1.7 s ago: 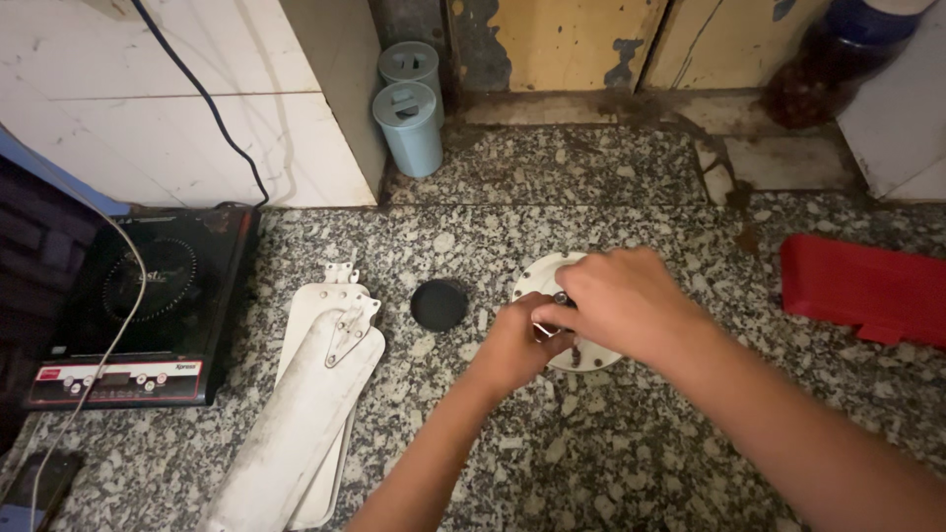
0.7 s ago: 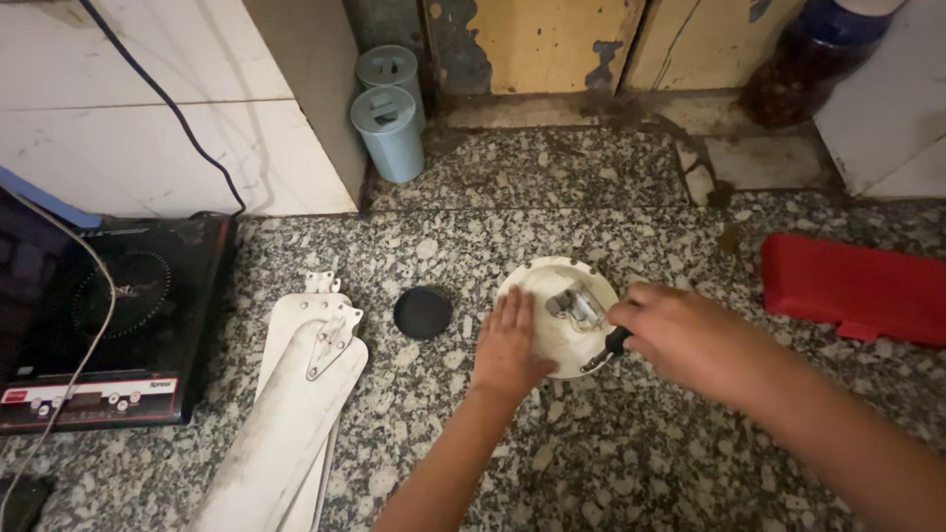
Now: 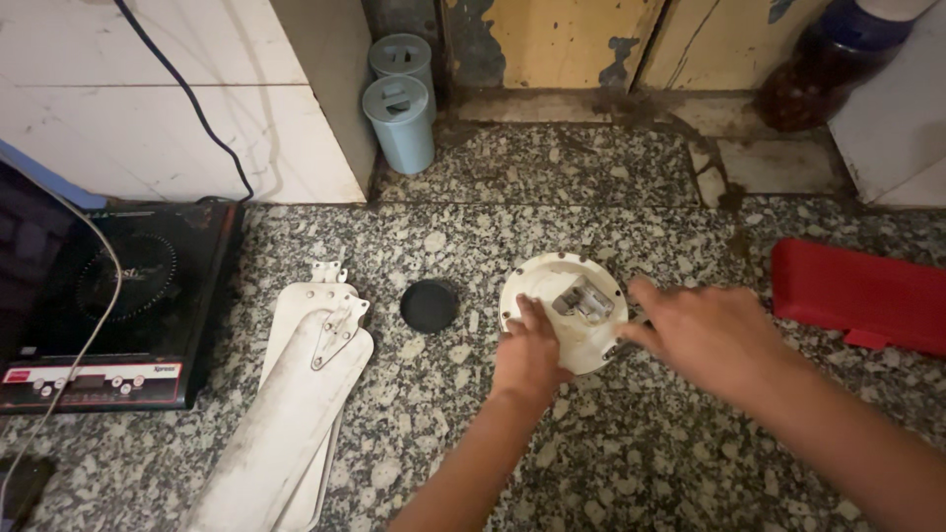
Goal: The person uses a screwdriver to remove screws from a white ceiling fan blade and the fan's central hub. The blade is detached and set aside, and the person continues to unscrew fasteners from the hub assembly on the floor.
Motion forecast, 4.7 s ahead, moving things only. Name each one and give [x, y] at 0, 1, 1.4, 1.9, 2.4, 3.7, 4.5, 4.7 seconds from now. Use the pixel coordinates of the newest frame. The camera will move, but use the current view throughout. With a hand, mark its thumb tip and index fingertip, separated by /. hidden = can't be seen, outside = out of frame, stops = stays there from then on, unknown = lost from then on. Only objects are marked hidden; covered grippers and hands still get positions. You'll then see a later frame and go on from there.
black-handled screwdriver: [630, 335] [654, 339] [653, 329] [648, 329] [639, 329] [638, 325] [660, 335] [649, 326]
right hand: [632, 338]/[657, 311] [649, 347]/[669, 315] [656, 328]/[680, 303] [655, 327]/[673, 310] [648, 336]/[652, 310] [651, 335]/[672, 310] [656, 343]/[655, 309] [652, 342]/[636, 304]

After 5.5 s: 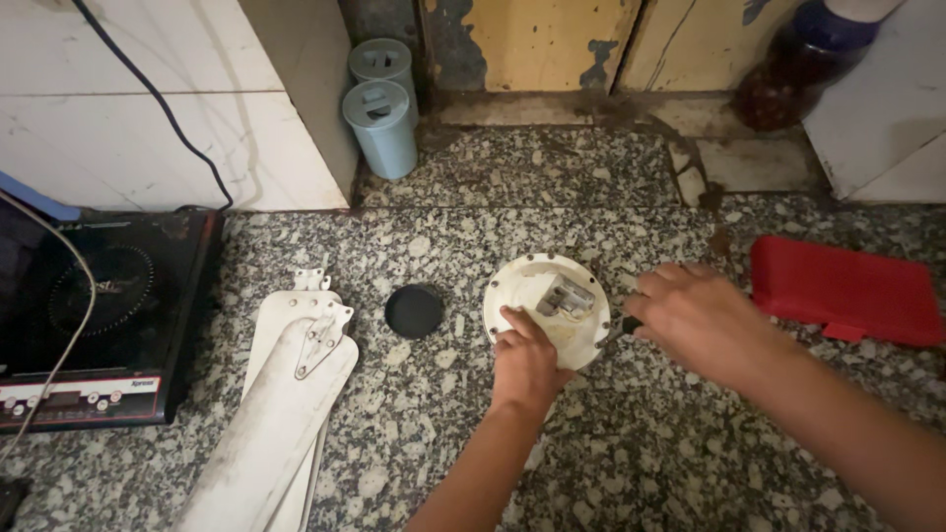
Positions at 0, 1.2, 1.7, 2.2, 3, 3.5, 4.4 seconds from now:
black-handled screwdriver: [628, 325] [634, 316] [635, 328] [648, 339] [631, 329] [634, 335] [636, 336]
right hand: [630, 332]/[624, 303] [632, 326]/[630, 294] [639, 321]/[617, 301] [649, 358]/[643, 325] [641, 335]/[658, 321] [639, 340]/[664, 328] [646, 342]/[683, 347]

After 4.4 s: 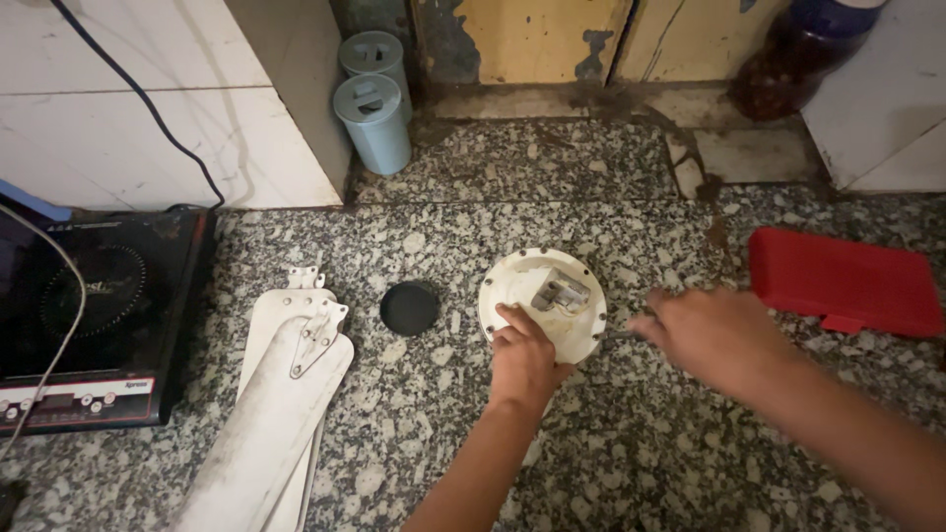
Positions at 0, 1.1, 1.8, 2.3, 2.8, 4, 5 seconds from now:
black-handled screwdriver: [631, 330] [622, 323] [656, 328] [635, 302] [663, 301] [640, 306] [611, 294]
right hand: [641, 336]/[679, 341] [672, 316]/[636, 307] [669, 344]/[675, 328] [671, 288]/[643, 289] [666, 316]/[679, 304] [690, 315]/[645, 301] [626, 311]/[634, 293]

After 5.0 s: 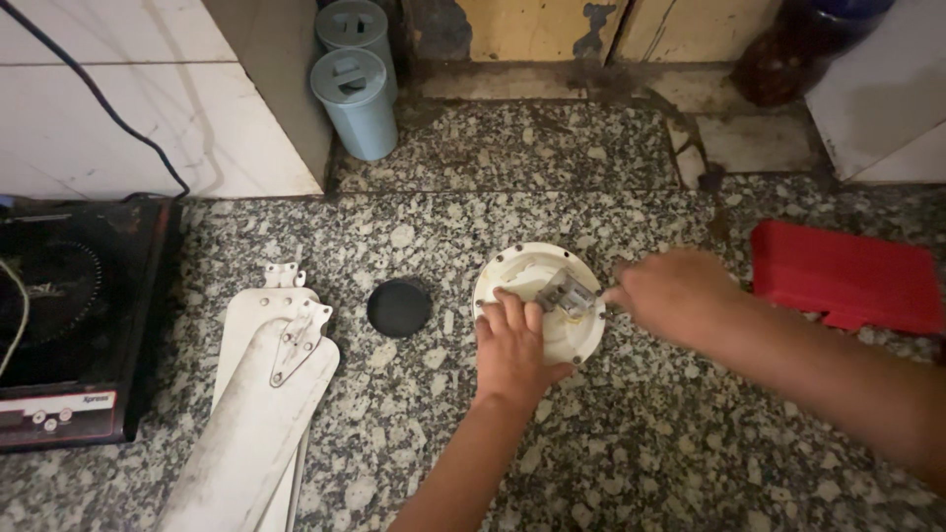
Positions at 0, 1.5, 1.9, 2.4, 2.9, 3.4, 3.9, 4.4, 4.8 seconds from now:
black-handled screwdriver: [615, 293] [644, 304] [643, 305] [641, 304] [635, 300] [635, 301] [640, 303] [635, 303] [628, 303]
right hand: [631, 311]/[639, 292] [661, 310]/[646, 298] [681, 291]/[633, 290] [680, 289]/[629, 289] [687, 285]/[626, 284] [692, 282]/[630, 284] [674, 297]/[626, 291] [684, 286]/[627, 289] [680, 292]/[631, 289]

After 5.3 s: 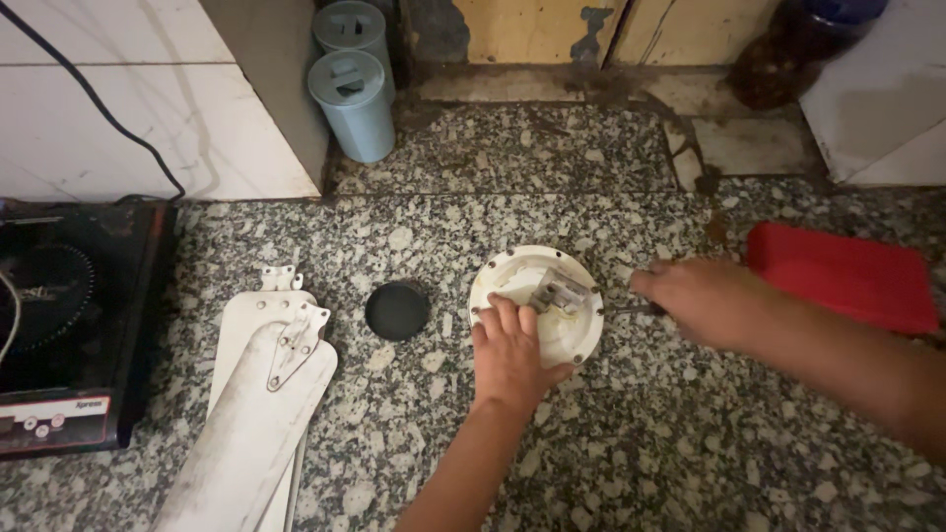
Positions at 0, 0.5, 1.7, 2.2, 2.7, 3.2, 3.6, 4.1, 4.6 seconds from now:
black-handled screwdriver: [649, 309] [651, 300] [665, 320] [467, 373] [409, 381] [391, 363] [391, 363] hidden hidden
round white fan hub: [537, 306] [538, 304] [530, 304] [509, 304] stops
white fan blade with metal bracket: [248, 427] [248, 427] [248, 427] [248, 427] [271, 414] [296, 388] [284, 377] [254, 379] outside
left hand: [567, 370]/[514, 307] [567, 371]/[513, 308] [563, 368]/[509, 305] [415, 387]/[335, 318] [302, 469]/[208, 403] [304, 421]/[207, 375] [296, 388]/[224, 342] [311, 353]/[245, 320] [487, 469]/[453, 311]
right hand: [682, 309]/[641, 286] [646, 307]/[651, 276] [665, 334]/[653, 311] [472, 391]/[476, 370] [404, 397]/[414, 377] [322, 407]/[333, 363] [311, 386]/[317, 340] [338, 366]/[348, 330] [594, 330]/[583, 286]

